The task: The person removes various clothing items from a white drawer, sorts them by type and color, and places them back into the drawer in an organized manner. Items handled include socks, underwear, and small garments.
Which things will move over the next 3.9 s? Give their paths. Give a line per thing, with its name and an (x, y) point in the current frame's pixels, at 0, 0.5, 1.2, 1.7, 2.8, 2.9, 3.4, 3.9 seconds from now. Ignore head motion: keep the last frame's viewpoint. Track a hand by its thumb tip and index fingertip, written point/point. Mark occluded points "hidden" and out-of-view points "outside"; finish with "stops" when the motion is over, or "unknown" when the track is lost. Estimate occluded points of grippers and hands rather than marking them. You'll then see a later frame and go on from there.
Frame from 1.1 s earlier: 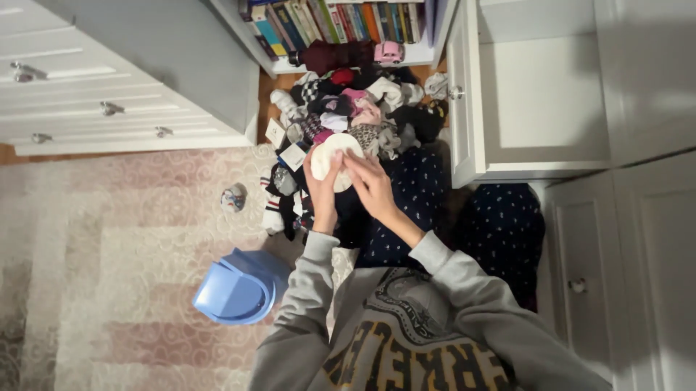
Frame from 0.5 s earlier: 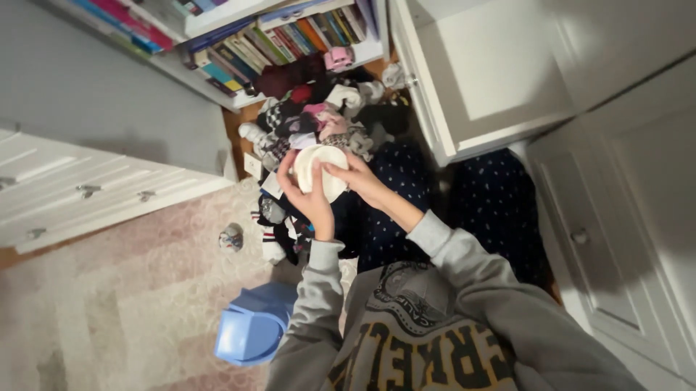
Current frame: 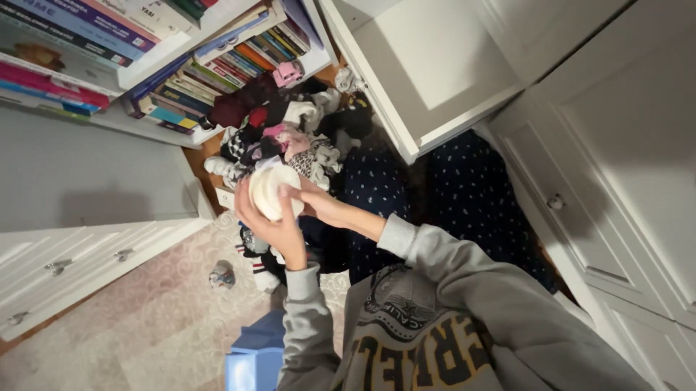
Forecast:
stack of round white pads: (275, 192) (268, 193) (288, 188) (292, 217) (238, 246) (234, 239) (215, 237) (215, 237)
rolled gray socks with colorful pattern: (222, 275) (222, 275) (222, 275) (222, 275) (222, 275) (222, 275) (206, 298) (209, 259)
left hand: (284, 186)/(246, 180) (281, 191)/(235, 189) (293, 190)/(263, 183) (284, 230)/(267, 224) (217, 277)/(230, 272) (213, 270)/(225, 268) (195, 285)/(204, 295) (214, 265)/(184, 277)
right hand: (286, 189)/(281, 173) (287, 187)/(281, 168) (296, 184)/(294, 159) (298, 216)/(293, 195) (260, 284)/(256, 278) (264, 275)/(261, 268) (272, 256)/(269, 252) (260, 256)/(254, 244)

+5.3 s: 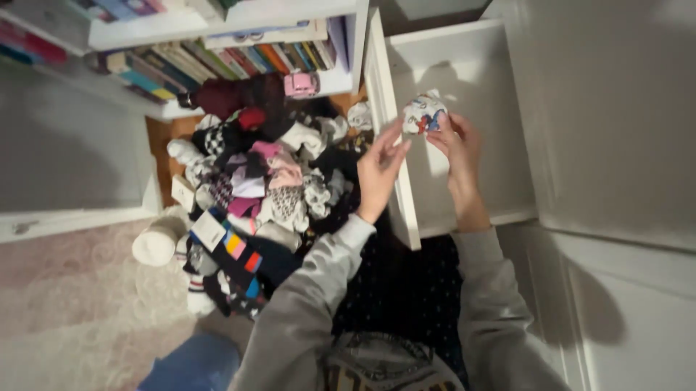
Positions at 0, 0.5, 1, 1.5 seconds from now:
rolled gray socks with colorful pattern: (424, 113) (400, 77) (393, 85) (393, 85)
small white sock: (360, 115) (360, 115) (356, 144) (350, 183)
left hand: (408, 147)/(400, 127) (411, 131)/(412, 124) (360, 121)/(350, 99) (328, 164)/(330, 160)
right hand: (443, 116)/(443, 117) (409, 75)/(415, 78) (418, 87)/(420, 84) (356, 189)/(376, 152)

